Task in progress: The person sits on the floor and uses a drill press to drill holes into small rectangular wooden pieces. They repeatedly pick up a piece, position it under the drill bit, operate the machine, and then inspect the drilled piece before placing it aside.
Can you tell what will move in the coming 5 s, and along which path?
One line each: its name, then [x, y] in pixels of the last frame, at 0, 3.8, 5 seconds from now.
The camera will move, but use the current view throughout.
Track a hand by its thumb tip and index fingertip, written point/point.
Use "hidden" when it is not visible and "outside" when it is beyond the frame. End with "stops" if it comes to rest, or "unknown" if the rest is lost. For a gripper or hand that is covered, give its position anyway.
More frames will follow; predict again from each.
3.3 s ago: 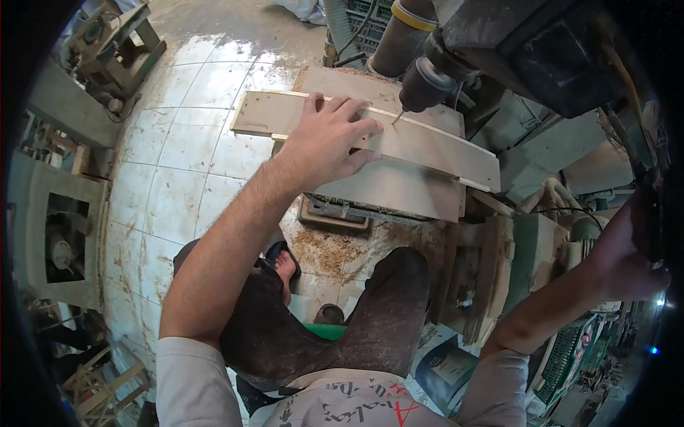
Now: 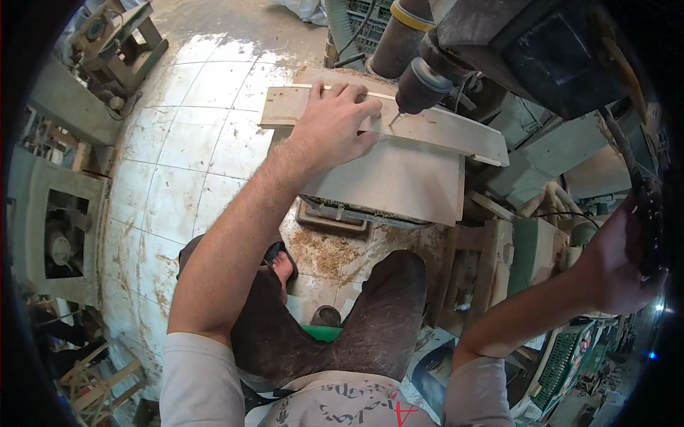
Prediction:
wooden drilling jig with edge strips: [385, 117] [266, 137] [268, 136]
drill press feed lever: [649, 213] hidden [628, 231]
left hand: [373, 135]/[372, 112] [315, 149]/[323, 119] [314, 150]/[322, 119]

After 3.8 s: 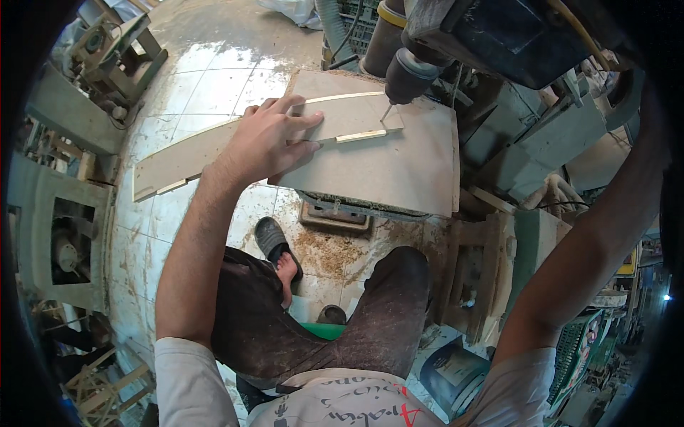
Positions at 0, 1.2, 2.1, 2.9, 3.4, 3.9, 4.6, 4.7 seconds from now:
wooden drilling jig with edge strips: [262, 139] [264, 137] [263, 136] [492, 289] [408, 423] outside outside outside
left hand: [309, 147]/[316, 119] [308, 148]/[314, 119] [314, 147]/[320, 118] [413, 320]/[441, 262] [371, 406]/[383, 303] outside/[401, 308] outside/[581, 418] outside/[584, 412]

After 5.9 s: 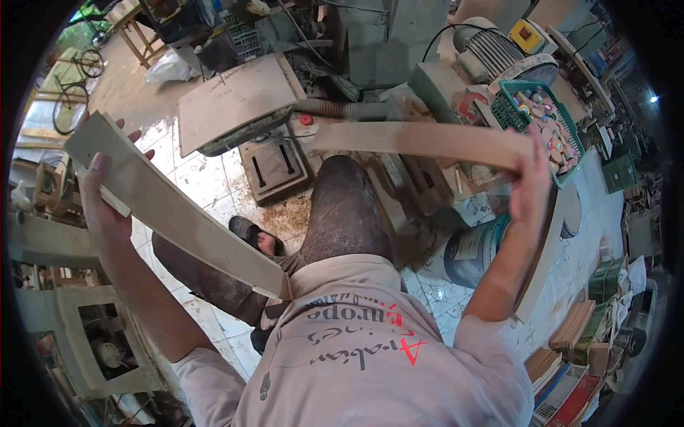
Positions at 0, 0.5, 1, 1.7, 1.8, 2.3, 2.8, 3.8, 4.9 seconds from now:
long flat MDF board: [433, 141] [412, 193] [398, 205] [394, 205] [393, 206] [394, 203] [387, 208] [384, 205] [394, 194]
left hand: [99, 153]/[98, 121] [86, 162]/[84, 122] [94, 150]/[95, 109] [92, 150]/[93, 110] [90, 154]/[91, 115] [89, 154]/[92, 116] [84, 158]/[94, 121] [77, 155]/[83, 118] [120, 186]/[126, 153]
right hand: [519, 147]/[530, 125] [443, 223]/[456, 220] [419, 250]/[429, 246] [417, 247]/[426, 241] [416, 247]/[426, 241] [417, 247]/[425, 241] [405, 258]/[414, 257] [402, 243]/[409, 241] [522, 240]/[529, 236]

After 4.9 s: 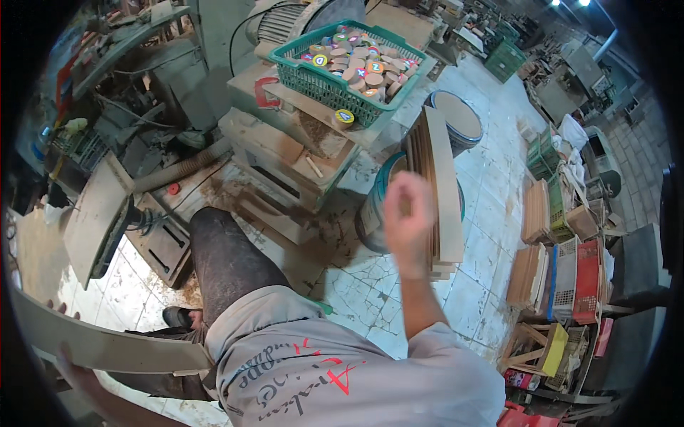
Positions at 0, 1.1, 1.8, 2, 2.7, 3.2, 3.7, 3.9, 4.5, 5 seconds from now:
wooden drilling jig with edge strips: [96, 347] [94, 339] [61, 310] [61, 300] [66, 308] [73, 294] [71, 275] [71, 278] [66, 283] [66, 276]
long flat MDF board: [446, 181] [426, 120] [162, 158] [167, 159] [155, 167] [120, 221] [56, 262] [58, 262] [61, 268] [66, 266]
left hand: [56, 338]/[49, 309] [86, 363]/[80, 320] [55, 343]/[54, 284] [53, 332]/[56, 271] [56, 334]/[62, 275] [57, 316]/[67, 254] [70, 298]/[85, 237] [69, 300]/[84, 238] [59, 294]/[72, 234] [56, 289]/[74, 233]
right hand: [390, 190]/[396, 181] [453, 149]/[403, 129] [233, 205]/[204, 202] [218, 234]/[205, 183] [210, 239]/[210, 175] [187, 282]/[166, 225] [109, 303]/[78, 254] [107, 300]/[77, 255] [94, 300]/[68, 255] [89, 291]/[65, 252]

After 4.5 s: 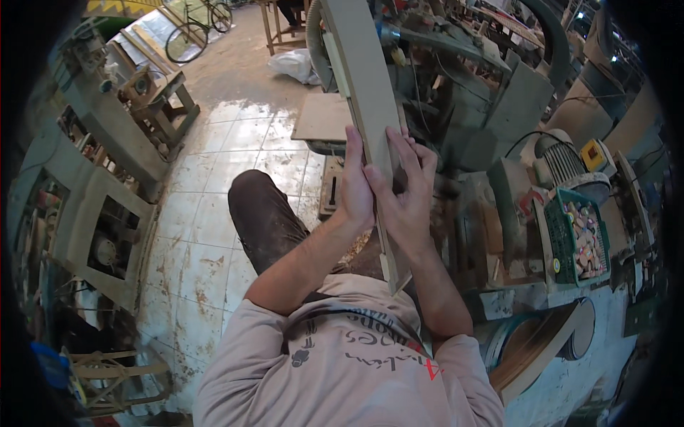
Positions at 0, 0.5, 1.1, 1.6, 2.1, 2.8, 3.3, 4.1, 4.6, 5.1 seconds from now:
wooden drilling jig with edge strips: [358, 133] [361, 131] [345, 131] [338, 157] [312, 169] [298, 154] [292, 134] [385, 198] [401, 197] [369, 219]
long flat MDF board: [379, 128] [379, 131] [364, 131] [349, 147] [321, 154] [304, 145] [300, 129] [393, 182] [411, 187] hidden
left hand: [342, 127]/[400, 127] [339, 121]/[395, 126] [327, 106]/[375, 107] [297, 93]/[342, 91] [241, 105]/[288, 92] [237, 106]/[261, 100] [254, 115]/[285, 117] [361, 208]/[351, 198] [373, 212]/[355, 199] [354, 204]/[351, 186]
right hand: [367, 172]/[392, 132] [368, 164]/[389, 127] [356, 185]/[377, 149] [375, 200]/[379, 175] [410, 225]/[393, 223] [391, 248]/[396, 234] [379, 249]/[383, 242] [419, 205]/[415, 170] [445, 208]/[445, 184] [429, 289]/[424, 271]

